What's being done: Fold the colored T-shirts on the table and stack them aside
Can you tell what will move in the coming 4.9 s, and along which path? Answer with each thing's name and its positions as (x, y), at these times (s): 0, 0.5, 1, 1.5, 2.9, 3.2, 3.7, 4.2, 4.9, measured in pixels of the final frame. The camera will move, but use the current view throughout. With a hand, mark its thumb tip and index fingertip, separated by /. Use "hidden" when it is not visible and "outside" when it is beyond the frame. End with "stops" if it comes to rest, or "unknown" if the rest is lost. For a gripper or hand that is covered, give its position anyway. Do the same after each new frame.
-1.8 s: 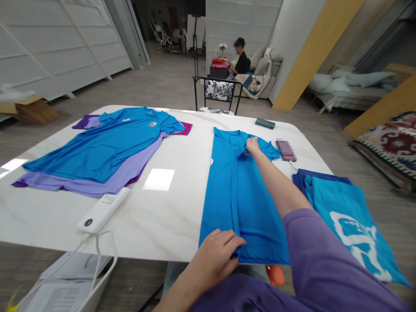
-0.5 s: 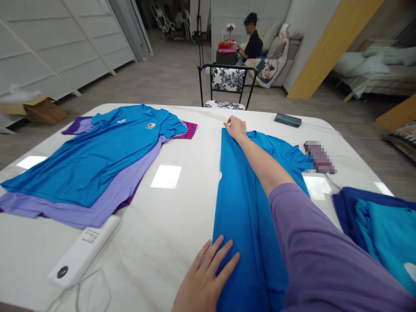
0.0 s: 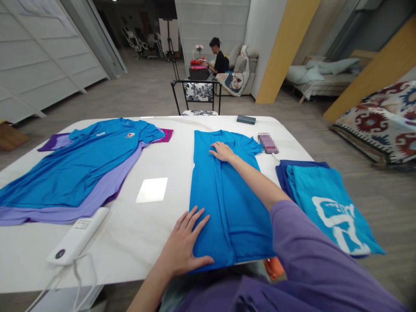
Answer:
blue T-shirt: (229, 192) (230, 194) (230, 193) (220, 190) (212, 178) (212, 181) (212, 192) (211, 212) (217, 230)
left hand: (210, 259)/(210, 217) (282, 257)/(279, 239) (290, 253)/(289, 249) (245, 246)/(256, 247) (227, 251)/(232, 221) (228, 258)/(233, 222) (230, 258)/(234, 227) (211, 283)/(213, 249) outside/(207, 298)
right hand: (211, 151)/(211, 147) (255, 143)/(257, 140) (255, 138)/(256, 135) (236, 127)/(233, 125) (221, 130)/(220, 130) (210, 136)/(212, 136) (202, 164)/(202, 156) (242, 265)/(231, 231) (258, 303)/(246, 301)

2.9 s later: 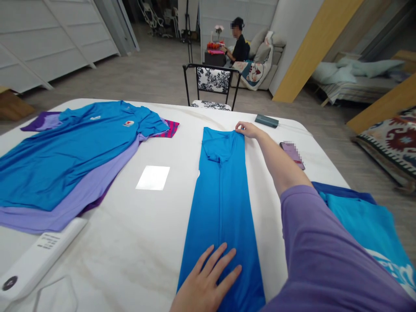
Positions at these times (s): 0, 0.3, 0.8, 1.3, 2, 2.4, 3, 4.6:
blue T-shirt: (222, 199) (223, 208) (222, 238) outside outside hidden (224, 212) hidden
left hand: (231, 307)/(244, 268) outside/(245, 270) outside/(245, 278) outside outside outside (215, 174)/(212, 160) unknown
right hand: (237, 131)/(236, 130) (224, 138)/(225, 137) (211, 174)/(211, 162) outside/(243, 294) outside outside (234, 174)/(236, 161) unknown

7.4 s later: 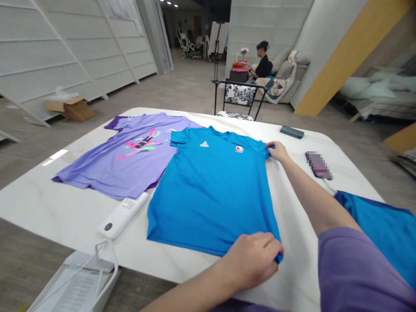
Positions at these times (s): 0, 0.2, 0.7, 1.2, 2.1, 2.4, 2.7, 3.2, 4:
blue T-shirt with chest logos: (214, 186) (242, 197) (251, 201) (252, 200) (251, 207) stops
left hand: (277, 266)/(287, 258) (323, 275)/(316, 244) (217, 147)/(210, 144) (206, 144)/(202, 138) (210, 255)/(207, 225) (209, 256)/(204, 226) (210, 256)/(205, 226) (211, 260)/(204, 228) (206, 254)/(202, 229)
right hand: (268, 149)/(265, 147) (296, 161)/(294, 158) (274, 153)/(280, 149) (282, 148)/(285, 144) (296, 278)/(301, 249) (292, 274)/(297, 247) (293, 275)/(298, 248) (292, 278)/(298, 254) (296, 280)/(299, 257)

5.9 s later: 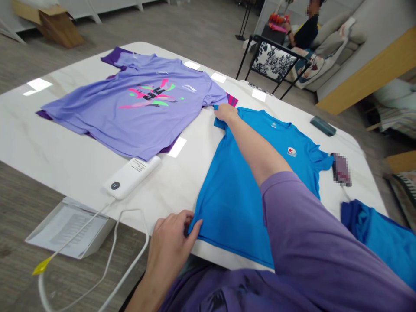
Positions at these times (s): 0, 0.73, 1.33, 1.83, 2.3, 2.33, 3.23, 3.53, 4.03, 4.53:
blue T-shirt with chest logos: (247, 186) (297, 206) (272, 191) (270, 183) (284, 202) (284, 201) (273, 197) (277, 193) (269, 194) (264, 187)
left hand: (198, 221)/(193, 219) (287, 275)/(279, 261) (256, 236)/(269, 208) (254, 239)/(264, 207) (258, 244)/(268, 213) (260, 242)/(268, 212) (328, 281)/(331, 276) (324, 275)/(333, 279) (289, 270)/(297, 268) (267, 240)/(280, 222)

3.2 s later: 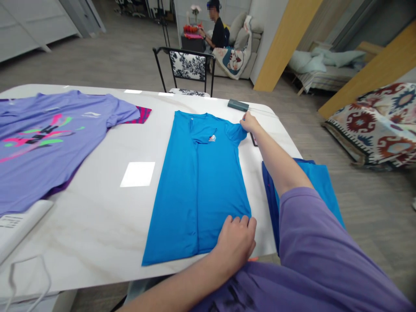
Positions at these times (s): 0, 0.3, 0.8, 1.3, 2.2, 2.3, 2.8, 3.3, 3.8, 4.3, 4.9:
blue T-shirt with chest logos: (202, 184) (194, 179) (183, 185) (188, 179) (190, 177) (189, 177) (189, 178) (188, 179) (183, 179) (177, 189) (161, 277)
left hand: (250, 236)/(252, 230) (223, 235)/(232, 234) (184, 248)/(193, 242) (182, 228)/(188, 206) (182, 233)/(192, 203) (181, 233)/(192, 204) (181, 234)/(190, 204) (182, 235)/(190, 206) (177, 240)/(185, 225) (158, 283)/(163, 246) outside
right hand: (241, 122)/(242, 119) (231, 121)/(231, 118) (175, 116)/(177, 110) (207, 116)/(207, 115) (204, 114)/(206, 113) (198, 112)/(200, 111) (182, 119)/(184, 119) (179, 119)/(181, 118) (169, 131)/(170, 121) (196, 281)/(189, 241) outside

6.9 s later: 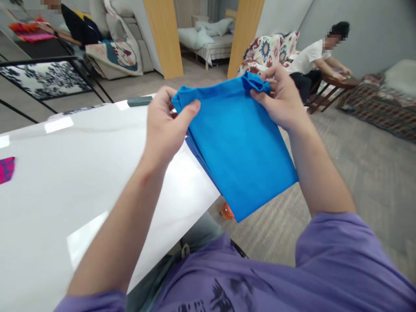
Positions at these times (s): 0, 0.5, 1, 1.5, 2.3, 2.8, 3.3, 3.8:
blue T-shirt with chest logos: (240, 143) (218, 150) (164, 158) stops
lavender graphic T-shirt: outside outside outside outside outside outside (135, 202) (133, 212)
left hand: (189, 105)/(184, 111) (161, 157)/(152, 152) outside outside outside (4, 289)/(23, 284) (138, 221)/(136, 205) (31, 191)/(18, 189)
right hand: (246, 92)/(252, 85) (212, 152)/(212, 137) unknown

